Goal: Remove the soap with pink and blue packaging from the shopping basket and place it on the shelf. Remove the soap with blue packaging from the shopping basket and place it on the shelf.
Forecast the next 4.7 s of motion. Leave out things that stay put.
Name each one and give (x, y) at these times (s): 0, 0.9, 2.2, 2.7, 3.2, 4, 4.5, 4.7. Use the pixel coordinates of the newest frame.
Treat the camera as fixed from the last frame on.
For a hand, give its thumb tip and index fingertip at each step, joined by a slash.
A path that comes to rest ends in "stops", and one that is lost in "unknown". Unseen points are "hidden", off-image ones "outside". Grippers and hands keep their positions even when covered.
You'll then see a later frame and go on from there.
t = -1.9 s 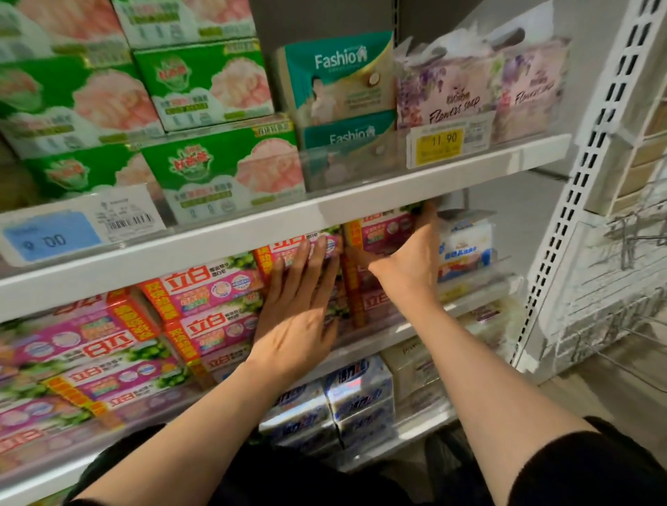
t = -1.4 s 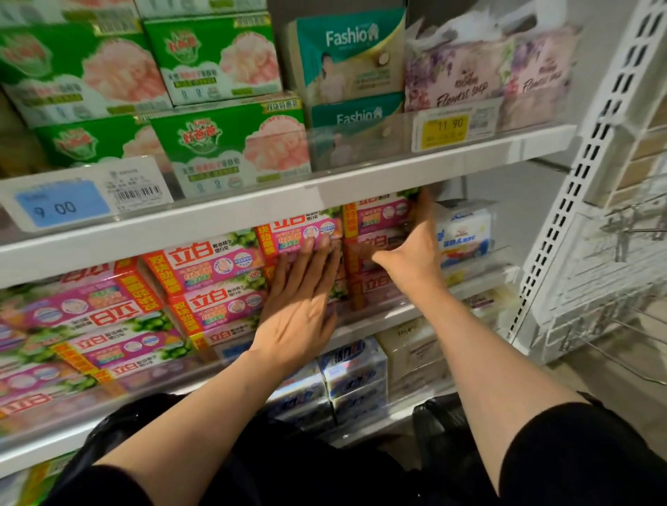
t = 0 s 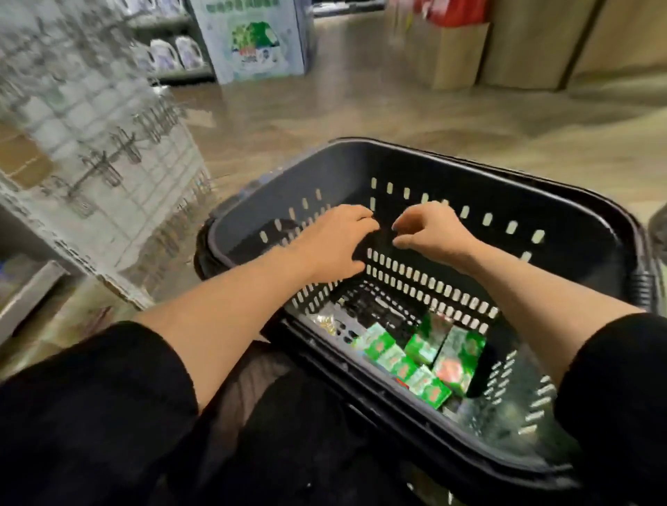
light blue soap pack with cartoon monkey: hidden (373, 385) (377, 208) outside hidden hidden hidden hidden
light blue soap pack with yellow sides: (327, 324) (327, 338) (318, 214) outside hidden hidden hidden hidden
left hand: (367, 258)/(379, 218) (331, 344)/(345, 307) (325, 226)/(307, 190) outside unknown
right hand: (392, 241)/(391, 231) (381, 393)/(374, 374) (394, 223)/(386, 214) (25, 159)/outside unknown

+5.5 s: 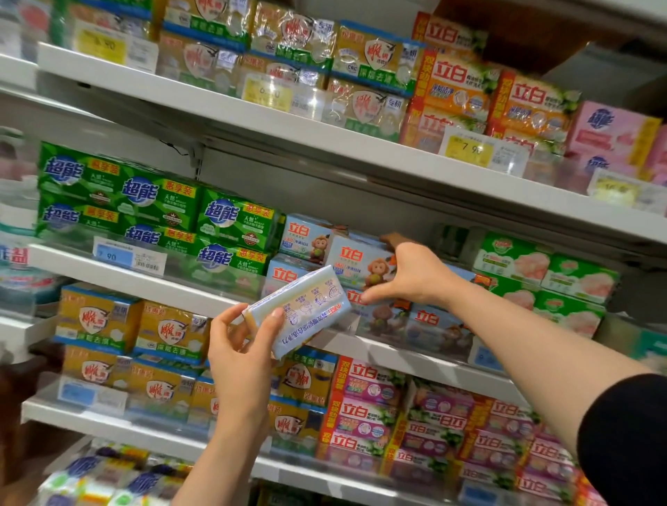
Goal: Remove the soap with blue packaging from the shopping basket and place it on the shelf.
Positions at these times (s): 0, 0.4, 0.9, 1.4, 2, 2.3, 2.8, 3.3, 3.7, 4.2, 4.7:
light blue soap pack with cartoon monkey: (362, 263) (370, 245) (379, 264) (379, 265) (382, 267) stops
light blue soap pack with yellow sides: (298, 311) (297, 308) (306, 297) (296, 293) (306, 233) (316, 232) (330, 240) (328, 245) stops
left hand: (281, 315)/(255, 300) (277, 309)/(253, 297) (323, 340)/(286, 298) (272, 275)/(279, 299) (322, 206)/(283, 183) (339, 242)/(333, 202) (346, 257)/(345, 226) (338, 253)/(320, 227) (322, 272)/(311, 231) (457, 365)/(447, 320) unknown
right hand: (360, 292)/(377, 254) (380, 265)/(388, 241) (399, 250)/(395, 246) (396, 252)/(396, 249) (401, 260)/(406, 267) (409, 265)/(419, 275) (409, 259)/(397, 243) (392, 273)/(389, 243) (399, 282)/(402, 232) (502, 375)/(502, 318) unknown

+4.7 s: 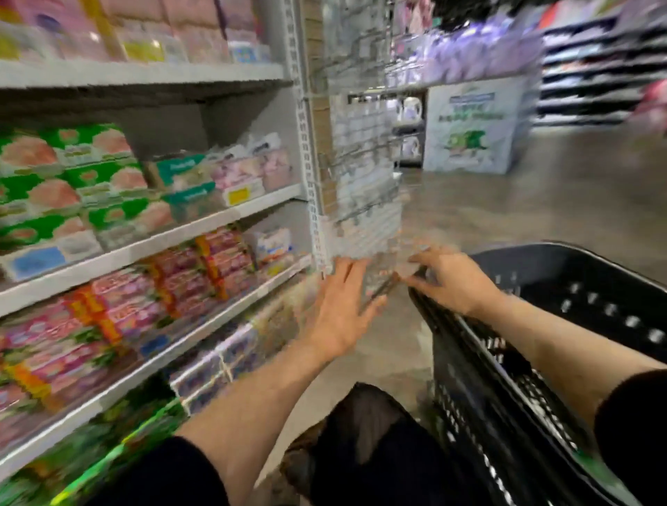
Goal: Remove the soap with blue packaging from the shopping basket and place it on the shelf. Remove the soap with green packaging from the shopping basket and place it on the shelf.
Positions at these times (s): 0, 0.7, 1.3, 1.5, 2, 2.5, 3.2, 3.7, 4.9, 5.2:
green soap box with pink flower: hidden (608, 453) (593, 461) (593, 461) (573, 420) (529, 281) (87, 237) outside outside (26, 192)
green soap box with pink flower: hidden (525, 420) (508, 446) (496, 449) (504, 400) (463, 266) (35, 304) outside outside outside
left hand: (385, 293)/(369, 264) (538, 371)/(546, 341) (516, 437)/(529, 420) (518, 457)/(527, 425) (521, 397)/(513, 377) (471, 273)/(461, 245) (35, 295)/outside outside outside outside
right hand: (407, 279)/(408, 262) (574, 387)/(578, 377) (574, 480)/(610, 468) (571, 482)/(624, 458) (547, 425)/(586, 430) (501, 292)/(566, 272) (108, 258)/(173, 195) outside/(69, 173) (39, 227)/(58, 182) (63, 170)/(99, 170)

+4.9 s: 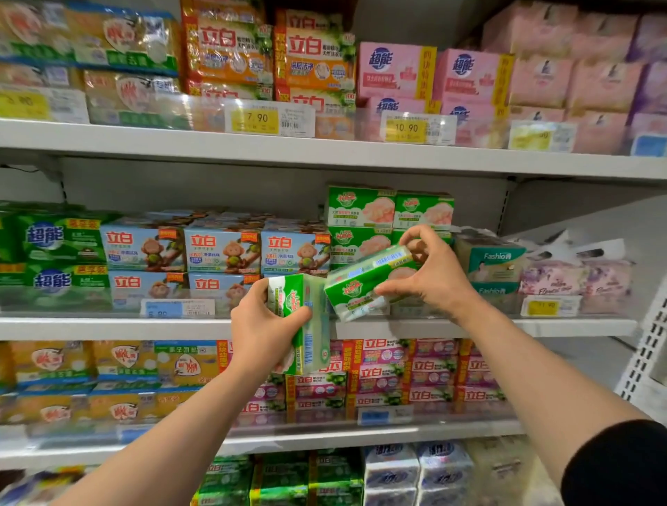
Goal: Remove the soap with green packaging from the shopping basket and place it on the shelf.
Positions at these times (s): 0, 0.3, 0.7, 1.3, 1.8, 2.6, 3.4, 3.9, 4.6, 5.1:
green soap box with pink flower: (372, 282) (375, 256) (370, 258) (368, 264) (361, 260) (358, 262) (360, 288) (365, 292) stops
green soap box with pink flower: (299, 323) (300, 326) (302, 326) (281, 327) (274, 328) (273, 329) (280, 330) (330, 271) (354, 271) (378, 242)
left hand: (307, 308)/(288, 290) (307, 309)/(288, 294) (308, 308)/(290, 293) (290, 309)/(276, 295) (295, 310)/(281, 297) (299, 311)/(281, 299) (294, 317)/(280, 295) (360, 277)/(343, 224) (371, 282)/(381, 234) (409, 225)/(376, 230)
right hand: (370, 289)/(398, 251) (398, 235)/(419, 239) (369, 259)/(403, 227) (380, 270)/(376, 236) (375, 267)/(378, 236) (362, 271)/(371, 225) (368, 280)/(390, 294) (415, 275)/(423, 270) (425, 292)/(432, 279) (422, 269)/(428, 278)

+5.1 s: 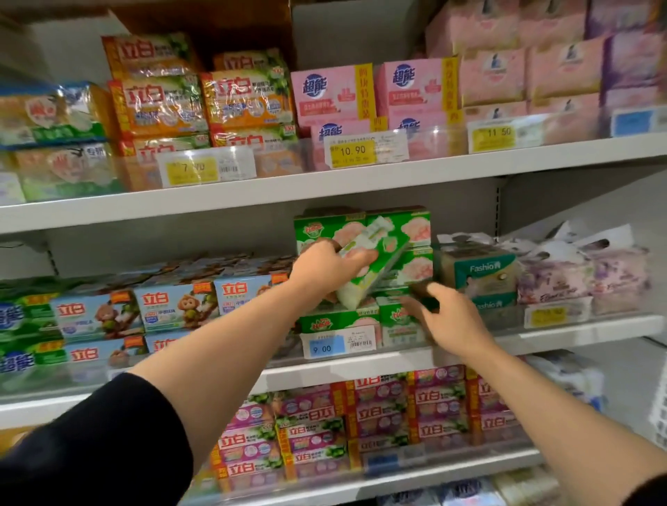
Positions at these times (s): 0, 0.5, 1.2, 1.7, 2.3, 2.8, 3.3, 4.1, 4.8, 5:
green soap box with pink flower: (370, 261) (366, 264) (334, 287) (333, 281) stops
left hand: (377, 251)/(347, 258) (327, 350)/(315, 310) (315, 377)/(305, 329) (323, 378)/(308, 329) outside unknown
right hand: (400, 295)/(410, 302) (356, 292)/(369, 232) (327, 293)/(329, 261) (359, 304)/(372, 255) outside unknown

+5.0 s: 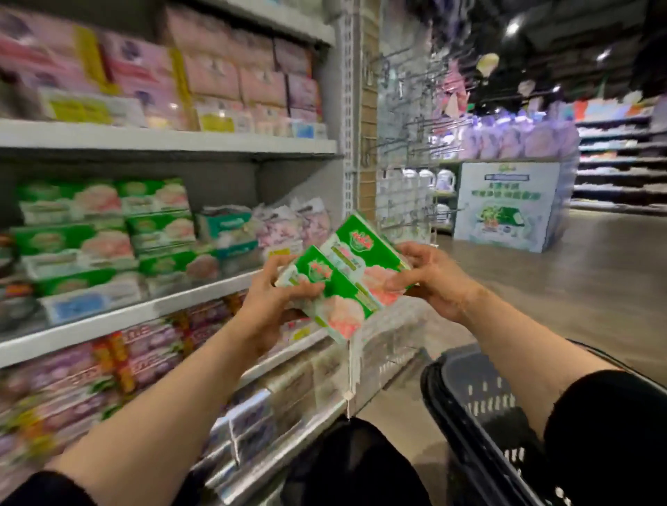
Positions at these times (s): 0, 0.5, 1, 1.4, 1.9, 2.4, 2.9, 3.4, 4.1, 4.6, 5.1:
green soap box with pink flower: (368, 259) (162, 249) (168, 218) (154, 217) (158, 221) (164, 230) stops
green soap box with pink flower: (327, 293) (91, 302) (80, 269) (70, 274) (77, 278) (83, 282) (80, 284) (59, 191) (63, 207) (74, 203) (74, 203)
left hand: (326, 296)/(307, 266) (74, 292)/(49, 283) (63, 266)/(26, 251) (48, 264)/(17, 258) (53, 267)/(22, 265) (63, 272)/(31, 268) (58, 274)/(42, 272) (41, 189)/outside (41, 199)/(21, 209) (42, 232)/(15, 234) (360, 319)/(351, 292)
right hand: (387, 296)/(377, 257) (198, 273)/(195, 232) (198, 235)/(189, 197) (183, 226)/(171, 197) (182, 226)/(178, 199) (188, 237)/(177, 214) (185, 242)/(196, 236) (189, 240)/(194, 230) (194, 239)/(186, 213) (197, 235)/(205, 210) (380, 304)/(383, 303)

